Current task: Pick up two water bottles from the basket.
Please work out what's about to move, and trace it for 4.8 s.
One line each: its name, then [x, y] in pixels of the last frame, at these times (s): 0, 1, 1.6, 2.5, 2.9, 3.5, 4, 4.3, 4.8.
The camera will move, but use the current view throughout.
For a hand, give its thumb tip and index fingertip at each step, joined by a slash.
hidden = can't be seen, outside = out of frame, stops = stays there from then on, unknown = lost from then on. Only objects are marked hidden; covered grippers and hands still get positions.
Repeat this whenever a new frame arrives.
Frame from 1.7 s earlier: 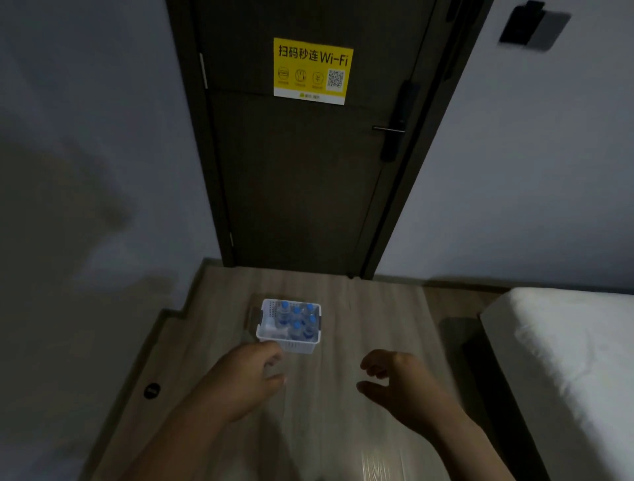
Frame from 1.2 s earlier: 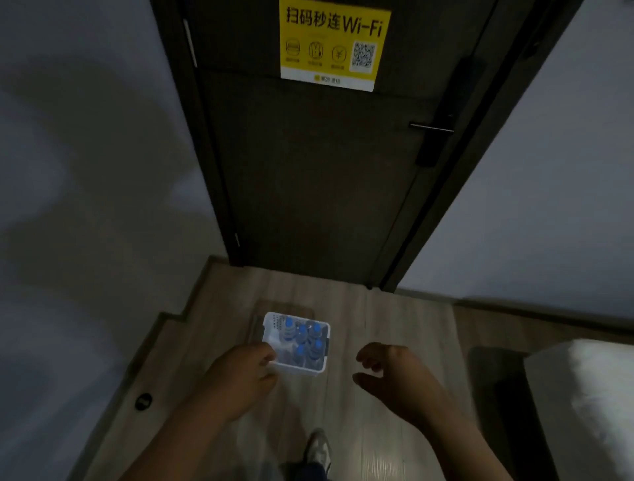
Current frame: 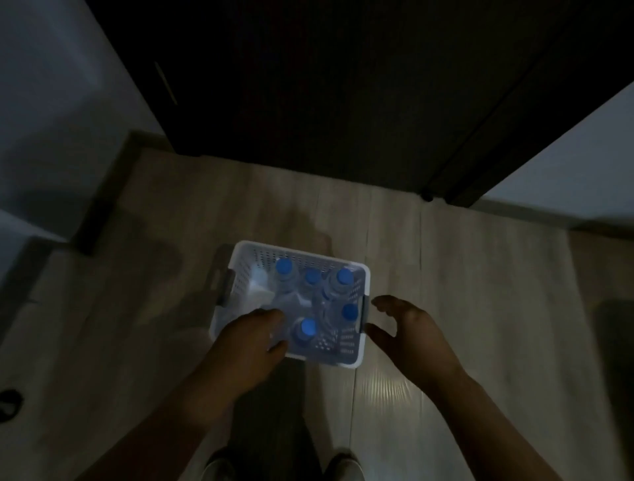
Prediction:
blue-capped water bottle: [305, 334] [302, 337] [301, 338] [287, 250] hidden hidden hidden hidden hidden
blue-capped water bottle: [344, 318] [339, 320] [341, 325] [387, 251] hidden hidden hidden hidden hidden
left hand: [292, 338]/[292, 322] [314, 340]/[313, 317] [314, 331]/[319, 315] [313, 211]/[310, 210] unknown
right hand: [363, 328]/[369, 297] [337, 322]/[338, 309] [340, 323]/[344, 307] [406, 199]/[399, 188] unknown

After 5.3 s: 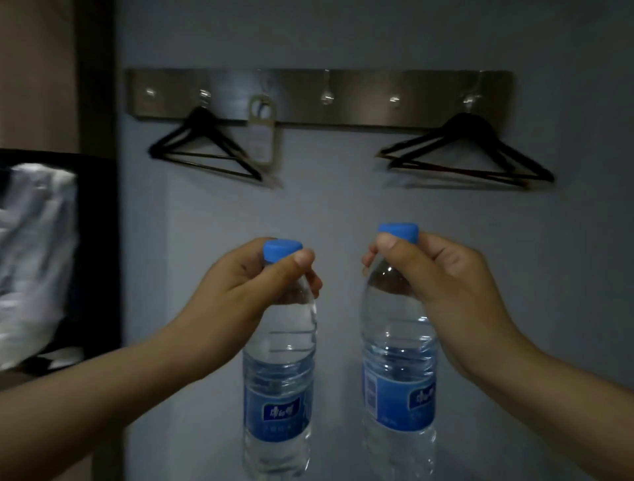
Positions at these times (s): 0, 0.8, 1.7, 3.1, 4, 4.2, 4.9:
blue-capped water bottle: [279, 365] outside outside outside outside outside outside
blue-capped water bottle: [399, 357] outside outside outside outside outside outside
left hand: [313, 250]/[317, 275] outside outside outside outside outside outside
right hand: [389, 241]/[369, 254] outside outside outside outside outside outside

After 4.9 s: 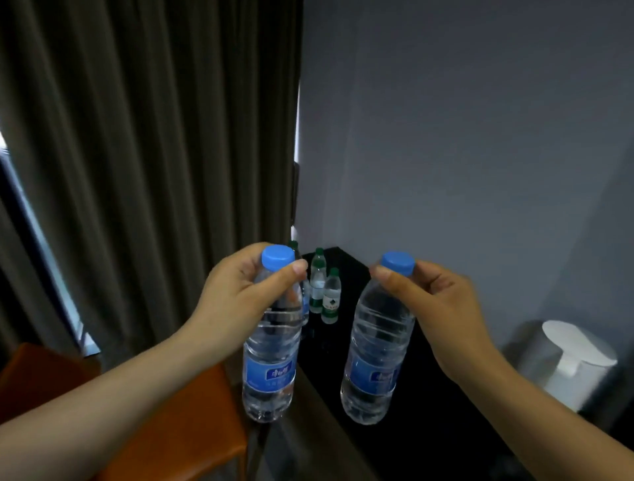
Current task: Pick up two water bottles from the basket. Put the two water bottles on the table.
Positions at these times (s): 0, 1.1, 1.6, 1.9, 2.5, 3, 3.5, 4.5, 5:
blue-capped water bottle: [272, 337] [314, 311] [322, 313] stops
blue-capped water bottle: [378, 340] [360, 293] [357, 303] [353, 308] [341, 308] [340, 303] [342, 314] stops
left hand: [312, 260]/[301, 271] [327, 279]/[320, 280] [333, 284]/[325, 284] [332, 288]/[328, 287] [329, 288]/[324, 284] [329, 288]/[324, 286] [330, 287]/[325, 286] [327, 288]/[322, 287] [331, 287]/[335, 279]
right hand: [381, 273]/[375, 264] [355, 267]/[359, 259] [354, 284]/[358, 272] [350, 289]/[354, 278] [339, 290]/[340, 280] [339, 285]/[338, 279] [337, 295]/[350, 289] [341, 296]/[354, 290] [347, 328]/[360, 323]

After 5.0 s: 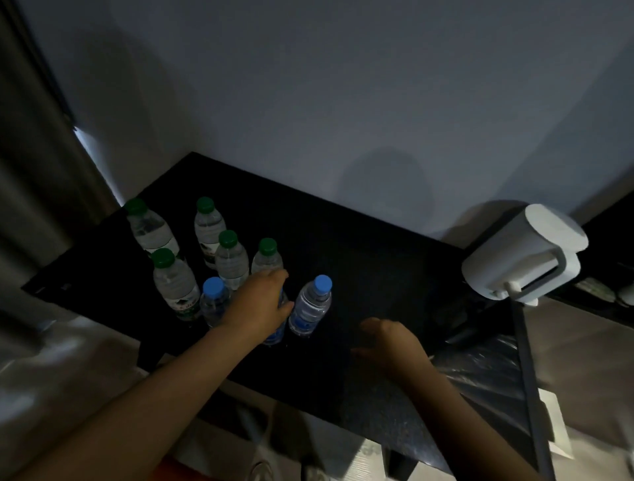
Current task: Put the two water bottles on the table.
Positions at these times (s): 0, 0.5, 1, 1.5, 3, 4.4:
left hand: [295, 296]/[289, 272] [403, 367]/[407, 343] outside outside outside outside
right hand: [353, 348]/[356, 320] [443, 411]/[445, 394] outside outside unknown

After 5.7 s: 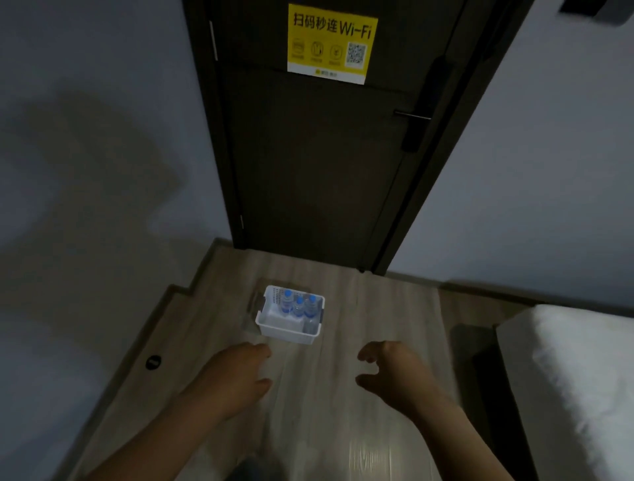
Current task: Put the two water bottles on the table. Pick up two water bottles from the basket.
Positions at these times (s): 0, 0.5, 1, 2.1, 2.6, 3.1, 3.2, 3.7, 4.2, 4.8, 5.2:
blue-capped water bottle: [286, 303] [286, 303] [286, 303] [288, 300] [288, 301] [288, 302] [287, 302] [287, 291] [285, 262] [282, 154] outside
blue-capped water bottle: [311, 307] [311, 307] [311, 307] [312, 305] [311, 305] [313, 305] [313, 304] [310, 291] [313, 261] [322, 150] outside
left hand: [274, 374]/[274, 350] [271, 269]/[272, 263] [284, 259]/[282, 256] [292, 300]/[289, 290] [293, 295]/[291, 290] [293, 296]/[293, 293] [291, 294]/[291, 291] [289, 280]/[290, 278] [288, 242]/[288, 242] [288, 106]/[287, 114] outside
right hand: [354, 377]/[354, 352] [326, 275]/[330, 263] [321, 254]/[323, 246] [308, 300]/[312, 289] [307, 300]/[307, 295] [309, 298]/[309, 295] [309, 296]/[309, 294] [309, 279]/[309, 278] [311, 242]/[311, 244] [319, 107]/[318, 110] outside

